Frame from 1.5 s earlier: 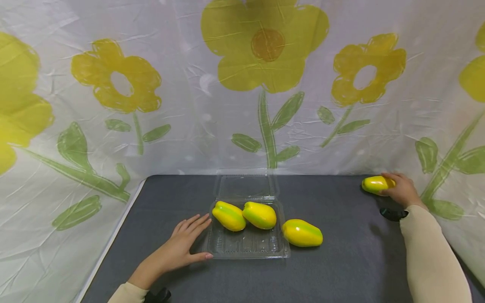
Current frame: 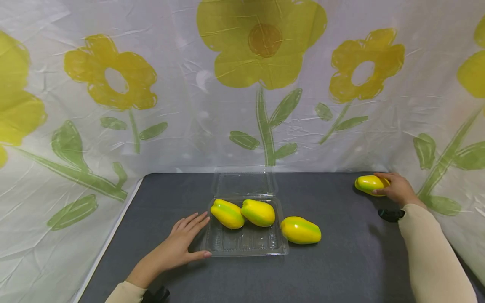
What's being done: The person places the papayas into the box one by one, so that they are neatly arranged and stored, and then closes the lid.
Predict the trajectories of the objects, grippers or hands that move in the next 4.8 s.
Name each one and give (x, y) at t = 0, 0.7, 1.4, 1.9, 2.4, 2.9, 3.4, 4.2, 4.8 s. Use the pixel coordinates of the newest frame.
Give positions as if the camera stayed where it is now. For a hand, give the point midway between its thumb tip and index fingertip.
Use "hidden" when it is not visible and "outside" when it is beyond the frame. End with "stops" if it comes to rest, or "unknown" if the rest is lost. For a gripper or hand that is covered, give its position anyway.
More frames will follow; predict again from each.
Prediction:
yellow-green papaya: (371, 185) (368, 185) (368, 187) (364, 189) (360, 191) (355, 193) (348, 195) (332, 197) (319, 200)
right hand: (368, 183) (366, 183) (364, 184) (360, 186) (355, 187) (350, 189) (343, 191) (327, 193) (314, 196)

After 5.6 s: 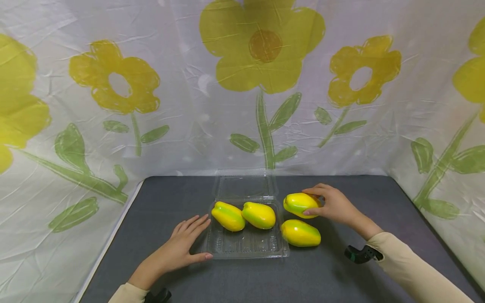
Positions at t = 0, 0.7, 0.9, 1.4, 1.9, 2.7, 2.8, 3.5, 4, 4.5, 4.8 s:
yellow-green papaya: (302, 205) (286, 210) (279, 212) (265, 219) (252, 226) (236, 232) (235, 233) (227, 236) (225, 239) stops
right hand: (297, 203) (281, 208) (276, 210) (261, 217) (247, 223) (233, 228) (232, 229) (225, 233) (222, 236) stops

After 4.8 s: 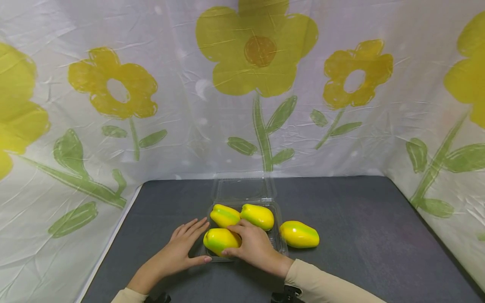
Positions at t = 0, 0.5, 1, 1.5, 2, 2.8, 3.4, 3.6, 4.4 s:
yellow-green papaya: (299, 235) (299, 235) (299, 235) (299, 235) (298, 235) (305, 233) (312, 232) (313, 230) (307, 232)
right hand: (220, 239) (223, 239) (241, 233) (271, 219) (285, 224) (292, 227) (300, 223) (302, 225) (308, 225)

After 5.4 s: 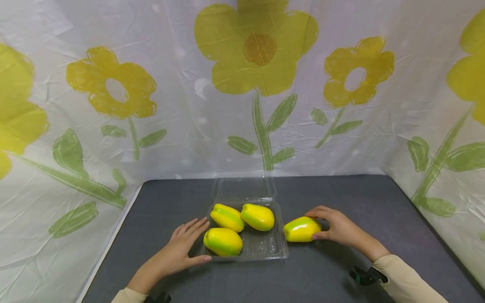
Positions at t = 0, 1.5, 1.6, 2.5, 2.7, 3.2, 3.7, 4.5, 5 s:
yellow-green papaya: (302, 229) (308, 227) (307, 227) (293, 224) (289, 223) (274, 225) (265, 227) (256, 235) (255, 238)
right hand: (304, 227) (309, 225) (308, 225) (293, 222) (289, 222) (275, 223) (266, 226) (259, 235) (257, 236)

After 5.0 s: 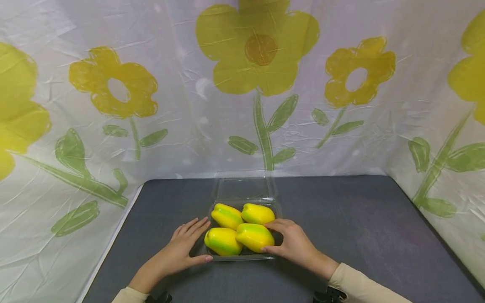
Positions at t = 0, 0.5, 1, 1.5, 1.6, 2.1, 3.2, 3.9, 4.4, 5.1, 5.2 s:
right hand: (258, 236) (259, 238) (259, 239) (259, 239) (260, 239) (267, 219) (271, 187) (269, 186) (270, 181) (277, 168) (277, 168)

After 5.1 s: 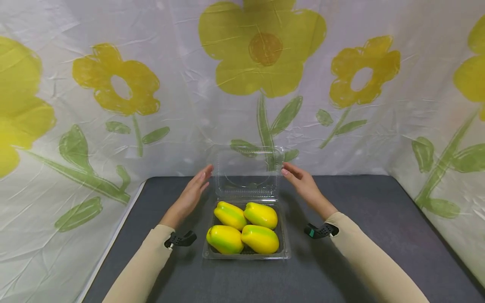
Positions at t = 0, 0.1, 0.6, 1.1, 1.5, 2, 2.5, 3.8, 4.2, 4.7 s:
clear plastic box with hinged lid: (247, 209) (247, 209) (247, 212) (247, 219) (246, 224) stops
right hand: (278, 167) (279, 167) (283, 174) (287, 195) (287, 215) (282, 230) (278, 238) stops

